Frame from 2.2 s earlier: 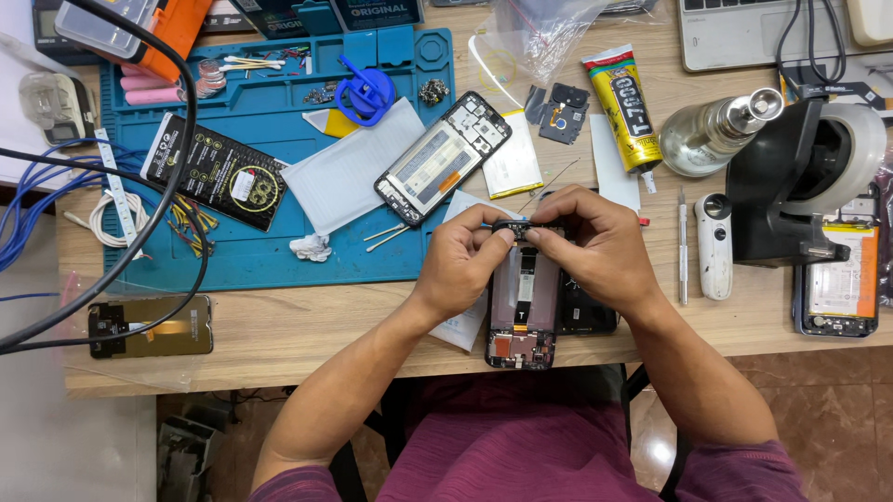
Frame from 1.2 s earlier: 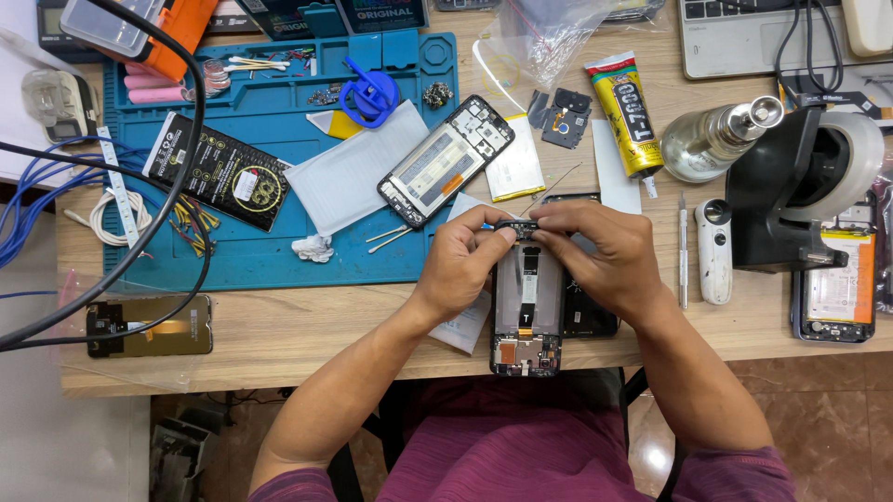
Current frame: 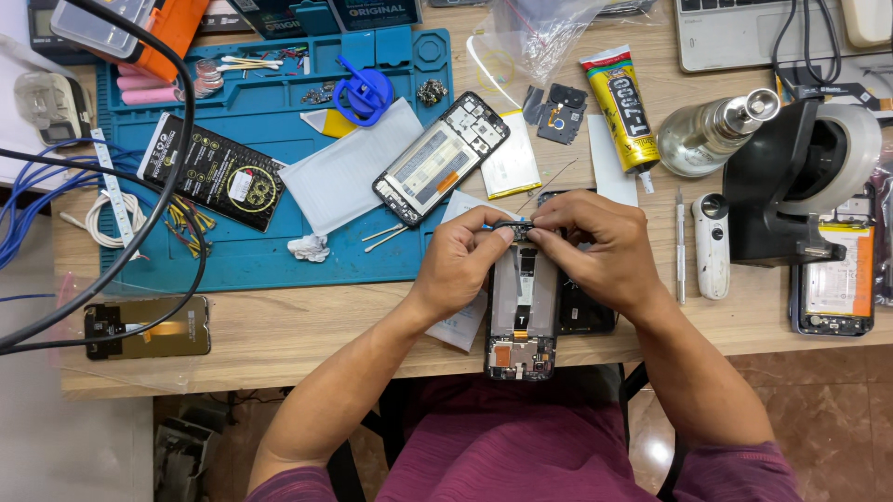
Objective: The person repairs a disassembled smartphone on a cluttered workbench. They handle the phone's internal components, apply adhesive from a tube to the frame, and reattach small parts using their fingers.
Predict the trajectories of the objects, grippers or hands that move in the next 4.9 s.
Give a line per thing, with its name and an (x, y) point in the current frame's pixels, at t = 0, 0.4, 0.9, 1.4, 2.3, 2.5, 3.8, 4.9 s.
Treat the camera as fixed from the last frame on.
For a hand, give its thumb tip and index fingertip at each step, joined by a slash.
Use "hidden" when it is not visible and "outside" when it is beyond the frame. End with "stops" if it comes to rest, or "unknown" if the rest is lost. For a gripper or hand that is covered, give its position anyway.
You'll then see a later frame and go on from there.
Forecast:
opened smartphone frame with circuit board and flex cable: (523, 300) (525, 299) (530, 292) (530, 300) (533, 304) (532, 304) (534, 316) (532, 317)
left hand: (503, 231)/(513, 229) (504, 230)/(512, 229) (515, 246)/(526, 240) (520, 268)/(532, 258) (515, 266)/(525, 253) (515, 262)/(526, 251) (509, 245)/(515, 249) (498, 243)/(517, 244)
right hand: (532, 225)/(531, 225) (533, 225)/(531, 228) (541, 243)/(551, 239) (548, 270)/(561, 271) (545, 259)/(545, 256) (545, 255)/(554, 251) (541, 235)/(540, 227) (539, 242)/(540, 229)

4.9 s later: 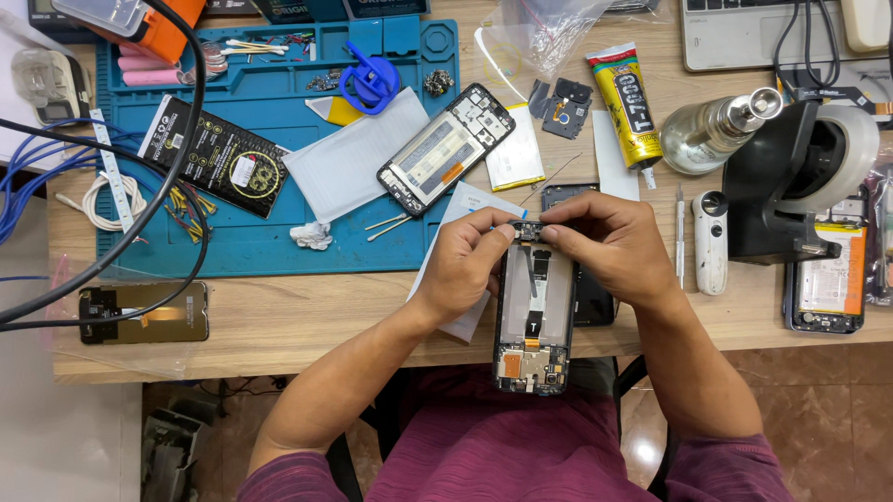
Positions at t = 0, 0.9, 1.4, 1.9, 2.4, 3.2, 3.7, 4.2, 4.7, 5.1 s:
opened smartphone frame with circuit board and flex cable: (534, 305) (523, 323) (526, 319) (526, 309) (524, 306) (527, 300) (528, 305) (529, 302) stops
left hand: (502, 232)/(521, 234) (518, 255)/(534, 250) (519, 247)/(533, 245) (512, 239)/(524, 237) (508, 235)/(514, 239) (513, 231)/(519, 233) (513, 239)/(515, 244) (510, 231)/(515, 237) (508, 227)/(512, 234) (505, 230)/(506, 236)
right hand: (544, 231)/(545, 218) (533, 243)/(532, 245) (531, 238)/(532, 238) (547, 235)/(539, 226) (552, 231)/(544, 222) (554, 229)/(548, 224) (545, 232)/(540, 230) (562, 233)/(557, 211) (546, 227)/(540, 228) (541, 232)/(539, 230)

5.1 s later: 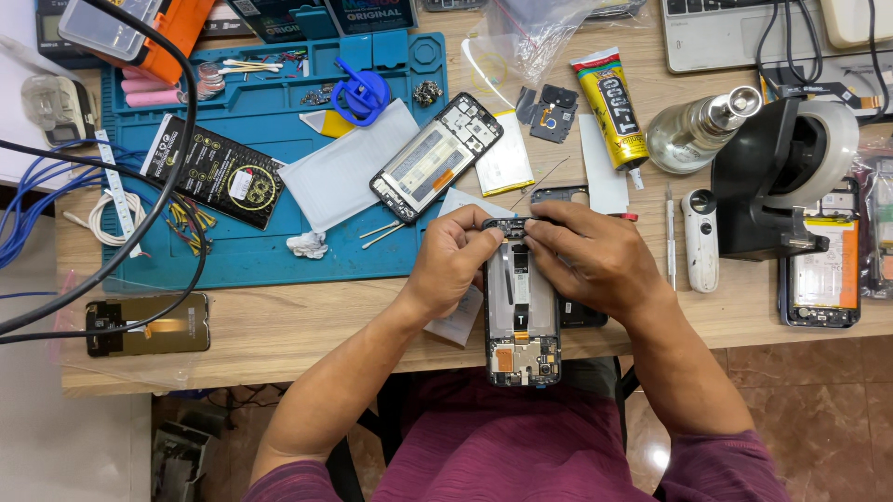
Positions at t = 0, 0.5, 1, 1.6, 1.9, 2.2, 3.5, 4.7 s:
opened smartphone frame with circuit board and flex cable: (522, 300) (519, 293) (487, 185) (449, 173) (459, 177) (463, 178) (473, 185) (477, 175)
left hand: (495, 234)/(496, 240) (480, 210)/(512, 217) (341, 181)/(457, 148) (465, 203)/(442, 159) (471, 212)/(451, 159) (475, 216)/(456, 161) (479, 223)/(463, 164) (498, 243)/(468, 158)
right hand: (527, 234)/(524, 232) (548, 216)/(542, 197) (575, 187)/(561, 156) (513, 255)/(526, 206) (505, 254)/(508, 234) (505, 253)/(506, 239) (503, 267)/(513, 244) (507, 255)/(516, 238)

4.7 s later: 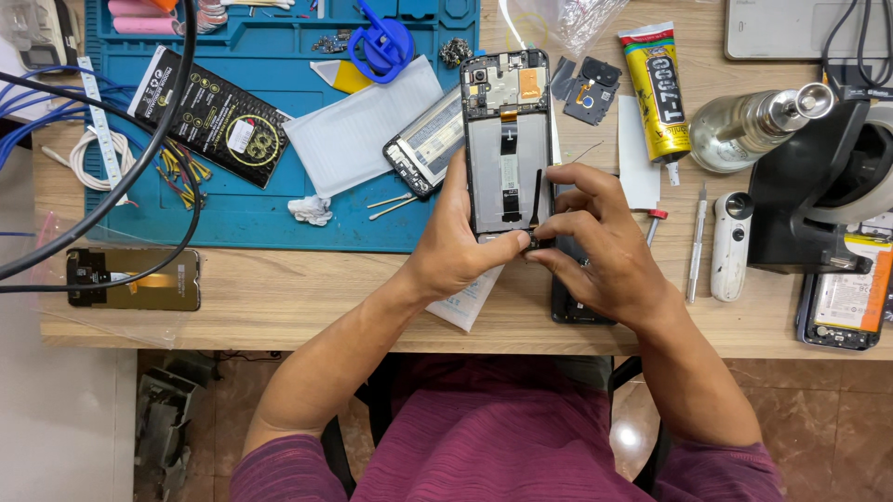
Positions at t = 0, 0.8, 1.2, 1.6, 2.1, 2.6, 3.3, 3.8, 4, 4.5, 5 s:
left hand: (522, 231)/(499, 133) (516, 229)/(498, 143) (517, 231)/(496, 136) (512, 232)/(495, 137) (509, 237)/(488, 135) (500, 221)/(493, 140) (509, 227)/(490, 132) (497, 234)/(496, 131) (498, 232)/(497, 128) (503, 234)/(498, 134) (506, 235)/(504, 132)
right hand: (530, 246)/(543, 229) (526, 244)/(552, 228) (526, 242)/(532, 236) (529, 243)/(532, 243) (525, 244)/(528, 233) (526, 240)/(532, 223) (533, 240)/(543, 226) (534, 242)/(544, 224) (534, 243)/(544, 226) (532, 239)/(541, 219) (547, 242)/(557, 236)

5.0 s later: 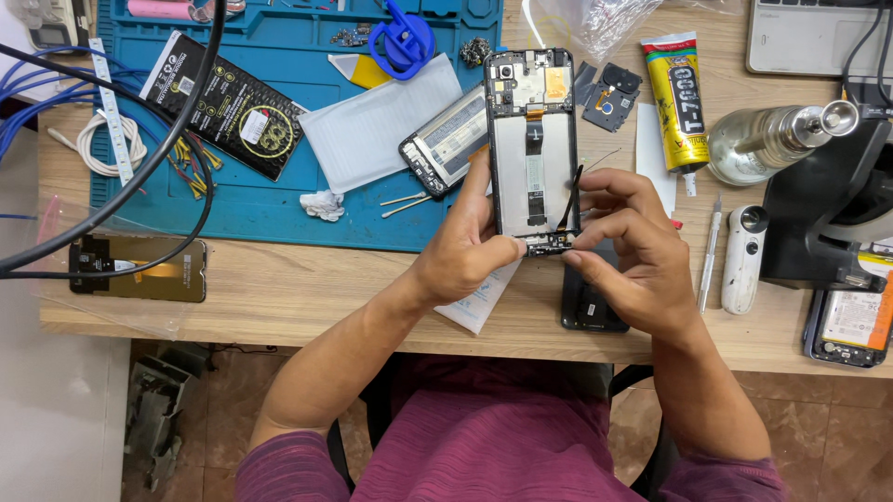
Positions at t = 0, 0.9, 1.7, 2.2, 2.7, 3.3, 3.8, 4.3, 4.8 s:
right hand: (567, 249)/(578, 243) (576, 243)/(575, 237) (566, 251)/(569, 232) stops

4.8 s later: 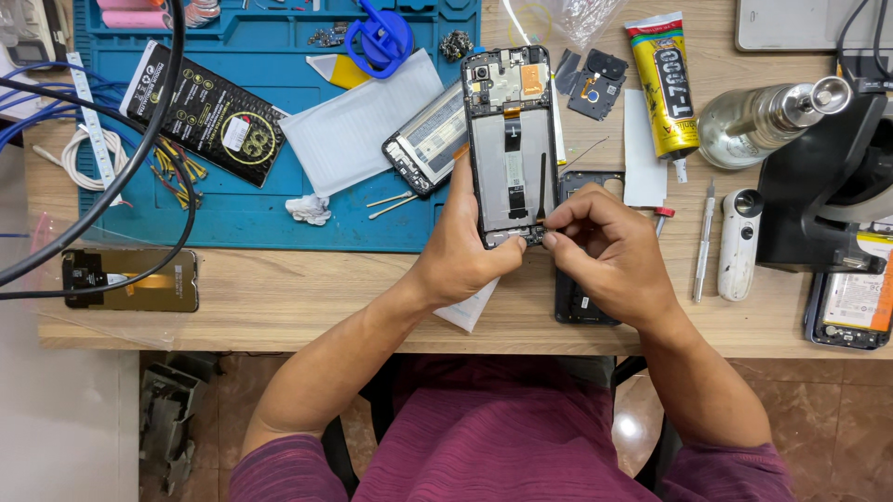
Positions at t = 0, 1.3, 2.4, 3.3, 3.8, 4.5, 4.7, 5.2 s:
opened smartphone frame with circuit board and flex cable: (512, 148) (495, 136) (502, 142) (512, 141) (513, 148) (541, 180) (539, 186) (551, 203)
left hand: (517, 233)/(506, 132) (515, 225)/(492, 127) (515, 230)/(496, 139) (513, 223)/(485, 119) (512, 222)/(501, 126) (523, 218)/(510, 117) (520, 214)/(537, 151) (517, 196)/(546, 185)
right hand: (548, 234)/(551, 222) (544, 224)/(554, 202) (546, 231)/(549, 216) (550, 229)/(553, 192) (553, 228)/(551, 189) (551, 256)/(569, 232) (553, 254)/(570, 235) (572, 236)/(591, 212)

